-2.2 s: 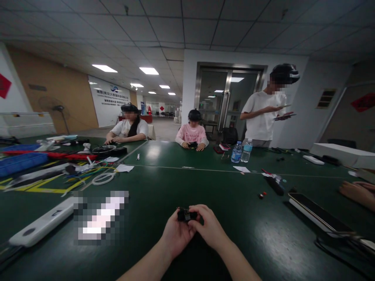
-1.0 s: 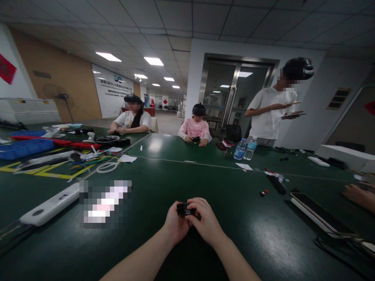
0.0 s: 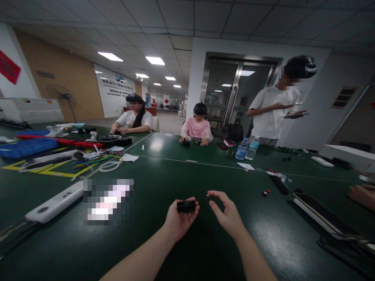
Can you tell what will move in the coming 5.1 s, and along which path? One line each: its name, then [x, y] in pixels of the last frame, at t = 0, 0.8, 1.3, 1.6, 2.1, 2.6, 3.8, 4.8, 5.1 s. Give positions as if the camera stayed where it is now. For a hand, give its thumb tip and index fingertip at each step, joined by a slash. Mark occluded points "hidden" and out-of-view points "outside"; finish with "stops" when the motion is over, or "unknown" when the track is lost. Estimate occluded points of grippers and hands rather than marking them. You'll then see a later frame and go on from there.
small dark memory card: [209, 197] [193, 209] [188, 210] stops
right hand: [211, 202]/[208, 193] [195, 214]/[191, 207] [191, 217]/[185, 208] [192, 216]/[186, 211] [193, 217]/[187, 204] stops

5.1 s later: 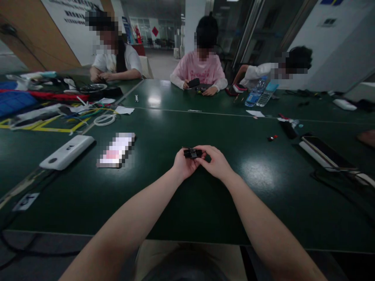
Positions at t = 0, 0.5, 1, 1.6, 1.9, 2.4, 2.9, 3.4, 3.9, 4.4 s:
small dark memory card: [193, 154] [194, 154] [196, 155] [195, 156] [197, 154] [204, 149] [216, 143] [217, 142] [206, 149] [195, 156]
right hand: [199, 160]/[195, 148] [200, 160]/[195, 149] [200, 160]/[194, 150] [198, 161]/[194, 155] [199, 159]/[195, 154] [208, 152]/[205, 147] [218, 147]/[216, 140] [218, 147]/[216, 139] [208, 153]/[205, 148] [197, 160]/[192, 154]

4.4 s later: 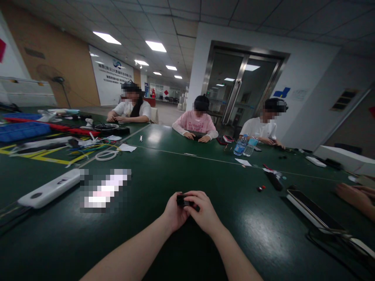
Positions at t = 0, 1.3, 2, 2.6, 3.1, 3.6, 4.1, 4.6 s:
black card reader: [183, 201] [185, 198] [185, 198] [185, 198] [185, 197] [190, 192] [190, 193] [188, 195]
small dark memory card: [186, 203] [187, 199] [187, 200] [186, 199] [187, 199] [191, 194] [191, 194] [191, 198]
left hand: [183, 192]/[189, 194] [180, 185]/[193, 190] [181, 186]/[193, 190] [181, 186]/[194, 190] [182, 186]/[193, 191] [182, 187]/[195, 189] [183, 187]/[195, 186] [182, 186]/[195, 191]
right hand: [188, 208]/[184, 200] [193, 206]/[189, 193] [192, 207]/[189, 194] [192, 206]/[188, 195] [193, 206]/[189, 193] [196, 200]/[193, 188] [195, 201]/[192, 190] [193, 203]/[191, 196]

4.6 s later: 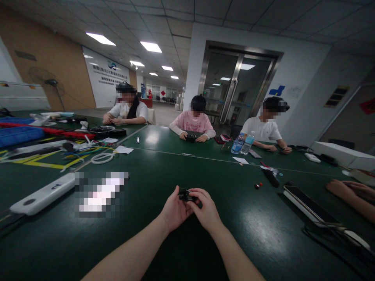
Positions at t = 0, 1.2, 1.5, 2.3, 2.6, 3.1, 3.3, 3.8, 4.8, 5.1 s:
small dark memory card: [189, 197] [195, 192] [202, 189] [208, 188] [207, 188] [205, 189] [203, 189] [197, 191] [188, 200] [190, 199]
left hand: [180, 186]/[193, 191] [177, 185]/[189, 187] [176, 185]/[188, 186] [177, 185]/[188, 187] [178, 186]/[188, 187] [178, 186]/[188, 187] [178, 186]/[188, 187] [179, 186]/[189, 188] [182, 188]/[191, 192] [184, 186]/[184, 183]
right hand: [191, 203]/[189, 196] [198, 197]/[198, 190] [202, 194]/[202, 186] [208, 191]/[210, 183] [207, 192]/[208, 183] [205, 192]/[206, 184] [203, 193]/[205, 185] [199, 196]/[198, 188] [190, 206]/[187, 198] [191, 205]/[190, 194]

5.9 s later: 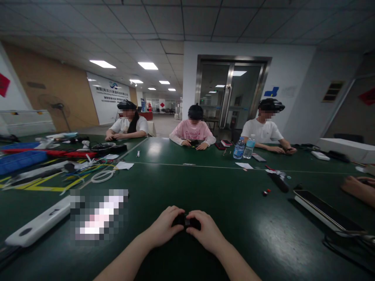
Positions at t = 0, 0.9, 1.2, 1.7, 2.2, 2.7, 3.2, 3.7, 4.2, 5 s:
small dark memory card: [187, 222] [186, 220] [189, 217] [204, 205] [215, 197] [198, 217] [186, 221] stops
right hand: [189, 230]/[186, 220] [188, 227]/[186, 221] [190, 222]/[187, 216] [205, 209]/[203, 202] [215, 201]/[213, 195] [200, 222]/[197, 214] [188, 226]/[185, 218] [190, 226]/[186, 214] [190, 227]/[185, 217] [188, 227]/[186, 219]

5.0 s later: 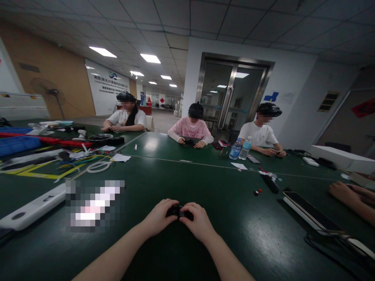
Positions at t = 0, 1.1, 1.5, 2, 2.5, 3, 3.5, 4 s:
small dark memory card: [181, 213] [194, 199] [201, 195] [204, 193] [204, 194] [202, 195] [198, 197] [186, 206]
right hand: [182, 219]/[180, 212] [196, 204]/[195, 197] [202, 199]/[201, 193] [205, 198]/[204, 191] [205, 198]/[205, 191] [202, 199]/[202, 192] [199, 201]/[199, 194] [188, 209]/[186, 203]

